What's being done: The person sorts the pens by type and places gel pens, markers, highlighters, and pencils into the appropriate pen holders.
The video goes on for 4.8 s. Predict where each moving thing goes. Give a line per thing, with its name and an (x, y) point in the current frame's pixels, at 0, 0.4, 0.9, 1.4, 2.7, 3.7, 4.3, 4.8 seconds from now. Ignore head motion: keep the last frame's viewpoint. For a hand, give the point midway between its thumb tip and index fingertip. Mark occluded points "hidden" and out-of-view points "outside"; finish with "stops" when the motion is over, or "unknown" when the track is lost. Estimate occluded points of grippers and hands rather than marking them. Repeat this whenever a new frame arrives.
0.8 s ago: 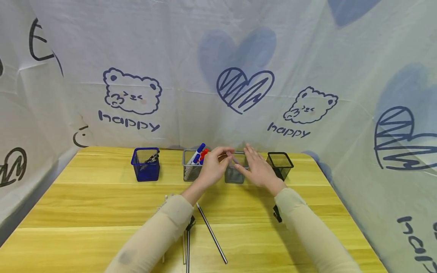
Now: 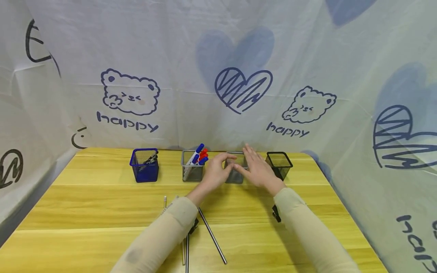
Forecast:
gold pencil: (165, 202) (165, 202) (165, 202) (165, 202) (165, 202) (162, 229) (149, 229) (157, 223)
left hand: (234, 159) (233, 160) (221, 164) (195, 171) (168, 199) (173, 199) (171, 201) (176, 192)
right hand: (236, 155) (236, 155) (237, 154) (252, 151) (276, 156) unknown

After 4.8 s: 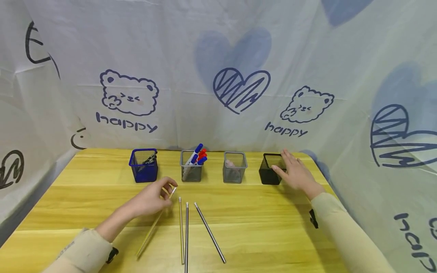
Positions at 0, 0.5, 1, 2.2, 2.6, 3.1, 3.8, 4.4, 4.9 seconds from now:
gold pencil: (156, 223) (185, 208) (220, 186) (264, 149) (266, 157) (270, 167) stops
left hand: (175, 191) (195, 177) (222, 157) (253, 134) (258, 146) (263, 160) (255, 159) (232, 169) (203, 183)

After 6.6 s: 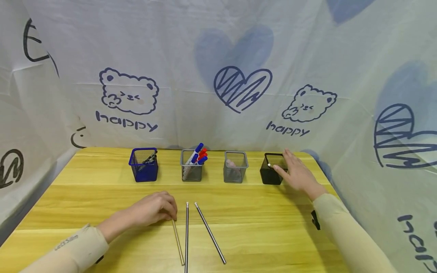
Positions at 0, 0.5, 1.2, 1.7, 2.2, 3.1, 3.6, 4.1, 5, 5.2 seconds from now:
gold pencil: (176, 234) (179, 232) (182, 223) (194, 199) (209, 181) (246, 146) (261, 152) (267, 160) (271, 165) (270, 163)
dark metallic pencil: (187, 237) (190, 237) (198, 234) stops
left hand: (176, 215) (173, 217) (173, 212) (185, 191) (205, 170) (241, 142) (256, 145) (264, 153) (268, 160) (267, 159)

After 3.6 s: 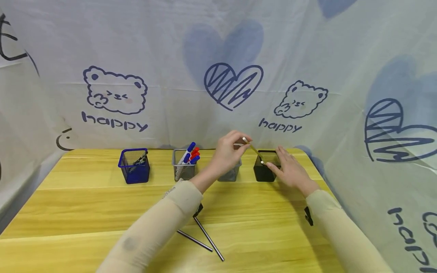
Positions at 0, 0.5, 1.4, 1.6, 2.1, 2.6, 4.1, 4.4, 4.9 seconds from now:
gold pencil: (254, 149) (260, 158) (264, 162) (263, 161) (263, 161) hidden hidden hidden hidden
dark metallic pencil: (193, 240) (193, 240) (193, 240) (193, 240) (193, 240) (193, 240) (193, 240) (176, 238) (179, 238)
left hand: (248, 143) (257, 150) (261, 157) (260, 156) (247, 154) (223, 160) (174, 213) (171, 221) (170, 222)

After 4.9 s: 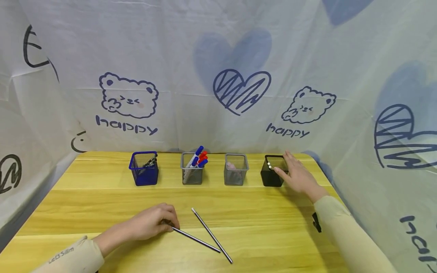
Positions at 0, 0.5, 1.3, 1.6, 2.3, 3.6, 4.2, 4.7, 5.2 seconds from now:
dark metallic pencil: (193, 237) (193, 237) (190, 224) (193, 221) (214, 201) (262, 145) (266, 156) (269, 162) (271, 166)
left hand: (178, 225) (178, 222) (181, 201) (185, 195) (206, 180) (254, 135) (262, 143) (265, 152) (266, 157)

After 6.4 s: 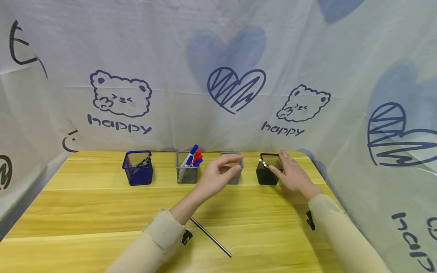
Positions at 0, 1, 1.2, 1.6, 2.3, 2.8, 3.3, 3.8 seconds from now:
dark metallic pencil: (209, 236) (209, 236) (209, 236) (208, 232) (209, 235) (207, 239) (215, 216) (231, 190)
left hand: (240, 160) (203, 203) (200, 212) (198, 220) (197, 219) (197, 216) (202, 201) (211, 179)

